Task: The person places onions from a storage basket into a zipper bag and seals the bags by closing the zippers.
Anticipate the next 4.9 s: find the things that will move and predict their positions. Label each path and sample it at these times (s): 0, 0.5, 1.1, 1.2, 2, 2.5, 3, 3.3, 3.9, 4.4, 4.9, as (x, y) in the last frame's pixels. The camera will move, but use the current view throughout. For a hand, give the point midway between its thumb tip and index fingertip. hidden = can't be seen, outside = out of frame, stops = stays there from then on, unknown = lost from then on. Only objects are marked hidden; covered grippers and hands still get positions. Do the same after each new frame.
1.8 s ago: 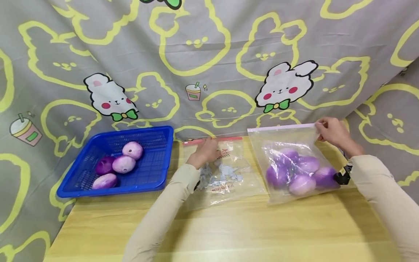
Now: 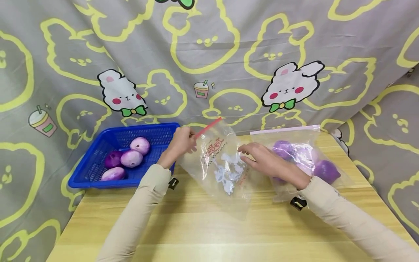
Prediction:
red-zip printed clear bag: (219, 164) (219, 163) (232, 187) (235, 187) (234, 181) (215, 150) (219, 152) (220, 157) (224, 161) (224, 174) (224, 174)
left hand: (195, 141) (196, 145) (221, 169) (224, 171) (217, 162) (194, 150) (197, 155) (203, 163) (200, 171) (208, 183) (206, 184)
right hand: (240, 155) (229, 168) (220, 165) (219, 167) (223, 171) (235, 149) (242, 144) (243, 154) (248, 157) (232, 159) (230, 162)

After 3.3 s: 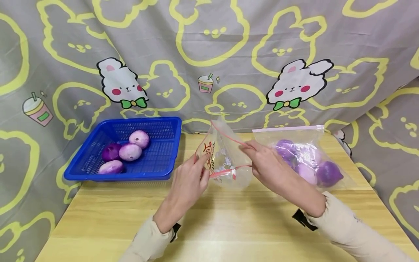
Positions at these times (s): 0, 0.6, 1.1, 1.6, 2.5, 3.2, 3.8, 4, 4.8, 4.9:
red-zip printed clear bag: (225, 154) (229, 159) (229, 172) (228, 172) (230, 172) (228, 174) (226, 172) stops
left hand: (207, 160) (203, 168) (210, 181) (209, 182) (208, 179) (205, 183) (164, 168) (146, 163) (117, 159) (116, 159)
right hand: (249, 153) (254, 156) (237, 157) (236, 161) (234, 174) (231, 171) (227, 163) stops

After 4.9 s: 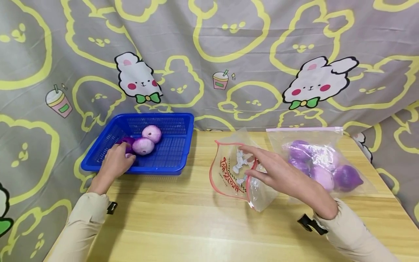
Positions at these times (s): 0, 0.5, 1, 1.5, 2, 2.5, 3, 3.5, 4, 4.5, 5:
red-zip printed clear bag: (242, 170) (241, 166) (240, 164) stops
pale purple onion: (125, 156) (124, 157) (125, 148) (126, 145) (129, 143) (143, 139) (174, 145) (207, 155) (225, 160) (224, 164) (247, 162)
left hand: (129, 153) (129, 158) (125, 146) (122, 144) (127, 142) (143, 142) (173, 150) (206, 160) (223, 165) (223, 168) (221, 172)
right hand: (243, 160) (242, 154) (238, 149) (235, 148) (235, 148) (235, 146) (237, 144) (235, 141) (239, 142) (239, 147) (239, 146)

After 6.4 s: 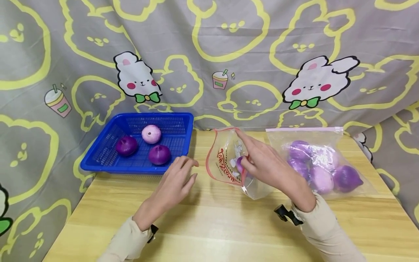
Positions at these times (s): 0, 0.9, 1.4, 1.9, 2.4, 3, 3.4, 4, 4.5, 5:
red-zip printed clear bag: (237, 162) (240, 162) (240, 162) (242, 161) (243, 161) (243, 160) (243, 161) (247, 160) (244, 157) (241, 155)
purple and white onion: (159, 155) (162, 154) (163, 153) (161, 151) (169, 141) (182, 134) (215, 143) (230, 159) (229, 161) (237, 157)
left hand: (197, 170) (159, 150) (160, 151) (157, 149) (167, 139) (182, 134) (213, 146) (233, 163) stops
right hand: (239, 143) (242, 144) (242, 144) (244, 142) (245, 143) (244, 142) (246, 143) (250, 142) (248, 140) (251, 139)

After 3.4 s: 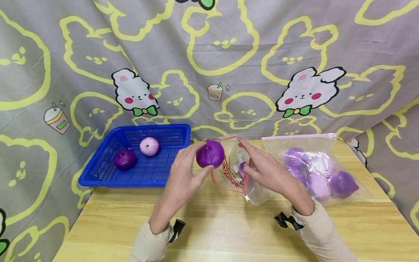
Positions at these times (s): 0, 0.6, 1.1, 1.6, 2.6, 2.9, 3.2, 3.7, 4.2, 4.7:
red-zip printed clear bag: (240, 170) (243, 169) (240, 166) (237, 164) (234, 160) (235, 163) (235, 164) (231, 163) stops
purple and white onion: (210, 154) (226, 169) (226, 170) (234, 167) (240, 176) stops
left hand: (210, 156) (230, 172) (230, 173) (228, 171) (226, 173) (223, 172) (223, 172) (204, 167) (172, 157) (145, 153)
right hand: (242, 152) (246, 151) (244, 149) (246, 148) (250, 145) (248, 146) (246, 148) (239, 144) (236, 146) (235, 144)

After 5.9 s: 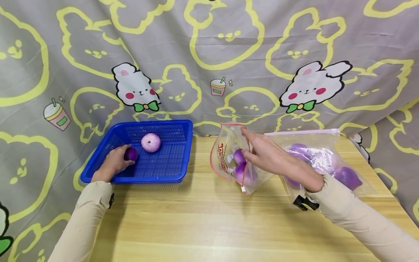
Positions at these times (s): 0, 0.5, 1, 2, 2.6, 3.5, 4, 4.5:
red-zip printed clear bag: (236, 159) (237, 159) (238, 160) (239, 161) (241, 161) (245, 164) stops
dark purple onion: (128, 154) (129, 153) (133, 150) (154, 140) (180, 143) (243, 166) (240, 171) (241, 172)
left hand: (130, 154) (130, 152) (133, 149) (154, 140) (175, 143) (234, 163) (237, 171) (231, 170)
right hand: (242, 139) (243, 140) (245, 140) (247, 143) (249, 142) (247, 145) (255, 145) (256, 147)

